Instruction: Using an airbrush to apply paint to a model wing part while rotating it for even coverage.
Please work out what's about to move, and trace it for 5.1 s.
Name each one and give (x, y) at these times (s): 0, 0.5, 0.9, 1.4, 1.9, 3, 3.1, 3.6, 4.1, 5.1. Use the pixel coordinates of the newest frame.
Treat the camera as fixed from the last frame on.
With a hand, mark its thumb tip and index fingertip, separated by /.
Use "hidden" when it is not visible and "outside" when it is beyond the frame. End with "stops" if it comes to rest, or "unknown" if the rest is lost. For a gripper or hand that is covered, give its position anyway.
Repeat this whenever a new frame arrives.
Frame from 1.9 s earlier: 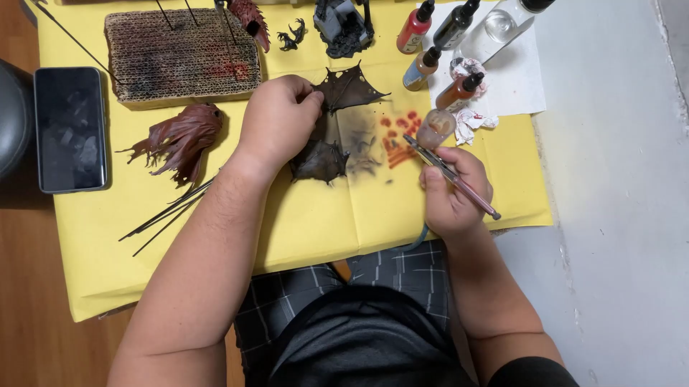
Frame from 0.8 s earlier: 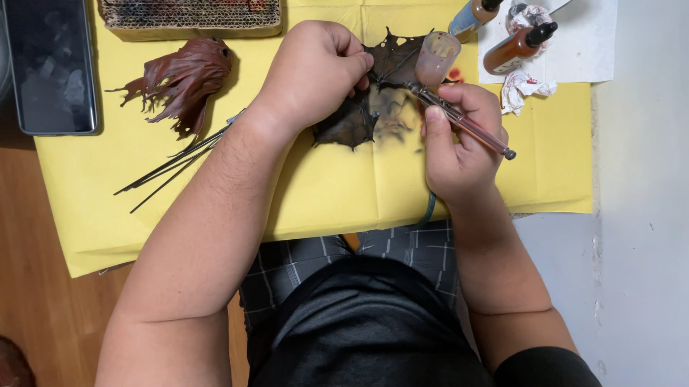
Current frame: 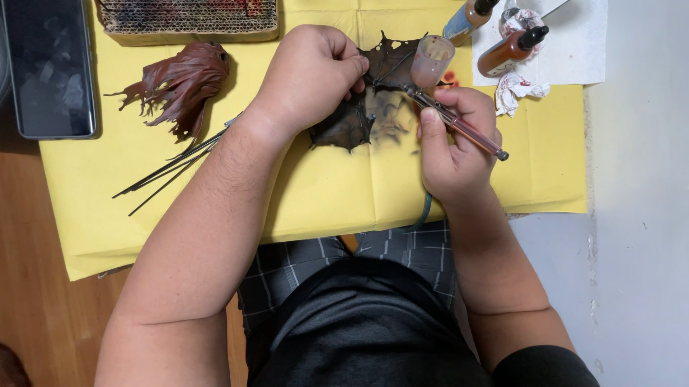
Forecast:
right hand: (433, 110)/(442, 97) (432, 114)/(442, 100) (430, 114)/(439, 100) (429, 114)/(438, 102) (445, 108)/(454, 88) (436, 114)/(448, 100) (437, 112)/(448, 101) (440, 113)/(452, 101) stops

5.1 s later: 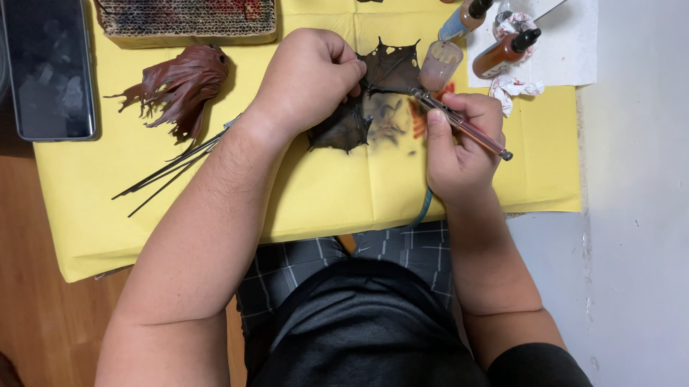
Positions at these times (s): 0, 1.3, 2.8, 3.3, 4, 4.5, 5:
left hand: (358, 68)/(351, 87) (358, 67)/(352, 87) (348, 71)/(342, 79) (351, 67)/(344, 77) (350, 68)/(344, 76) stops

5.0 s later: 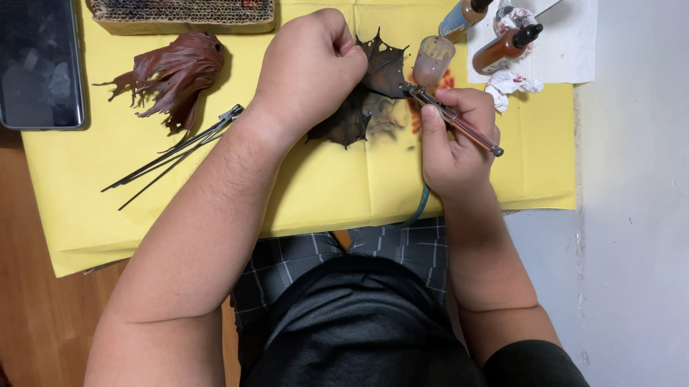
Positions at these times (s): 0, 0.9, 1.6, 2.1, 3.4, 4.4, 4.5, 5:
airbrush with clear paint cup: (444, 111) (453, 112) (451, 119) (451, 125) (451, 127) (486, 124) (488, 121) (481, 120)
left hand: (348, 57)/(345, 62) (349, 56)/(344, 63) (349, 57)/(345, 64) (350, 57)/(344, 64) (352, 56)/(346, 66) (361, 35)/(353, 47) (363, 37)/(357, 39) (354, 24)/(365, 15)
right hand: (434, 109)/(445, 96) (442, 108)/(453, 97) (440, 115)/(451, 106) (440, 120)/(451, 111) (442, 123)/(451, 113) (477, 119)/(495, 103) (479, 116)/(496, 100) (472, 117)/(483, 101)

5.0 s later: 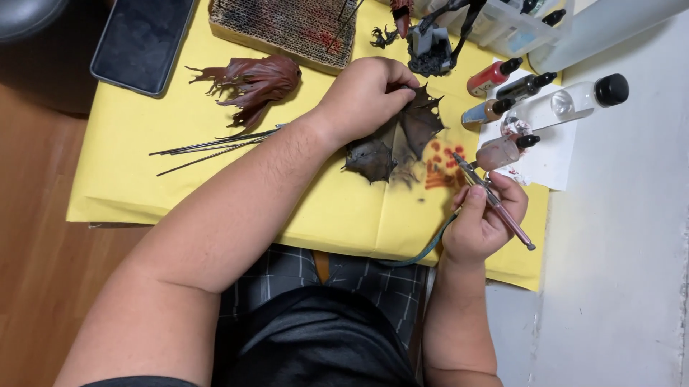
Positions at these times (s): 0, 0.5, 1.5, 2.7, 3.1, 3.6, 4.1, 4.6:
airbrush with clear paint cup: (488, 193) (477, 178) (457, 178) (463, 178) (460, 179) (458, 179) (456, 181) (464, 182)
dark bat-like model wing: (420, 121) (413, 143) (412, 150) stops
left hand: (409, 93)/(417, 89) (409, 106)/(414, 109) (409, 115)/(415, 117) stops
right hand: (481, 189)/(493, 179) (467, 171)/(479, 158) (445, 171)/(456, 162) (450, 171)/(458, 160) (447, 172)/(456, 165) (447, 173)/(458, 163) (446, 175)/(457, 166) (454, 175)/(463, 164)

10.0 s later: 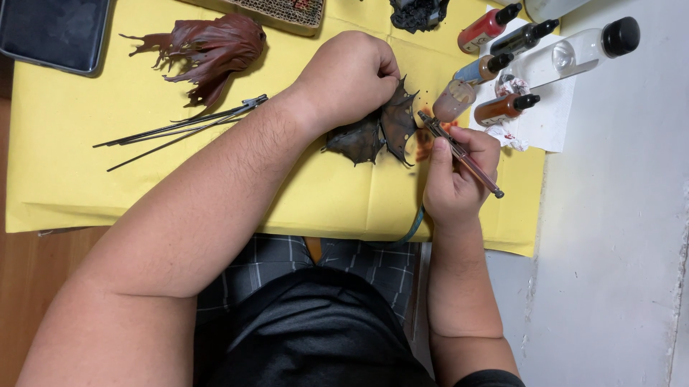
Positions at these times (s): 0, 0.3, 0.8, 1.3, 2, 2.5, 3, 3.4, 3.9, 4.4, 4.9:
right hand: (443, 142)/(455, 135) (445, 140)/(457, 130) (451, 147)/(462, 135) (453, 151)/(463, 140) (436, 133)/(446, 120) (432, 133)/(441, 121) (433, 134)/(445, 123) (432, 134)/(443, 123) (440, 130)/(450, 116) stops

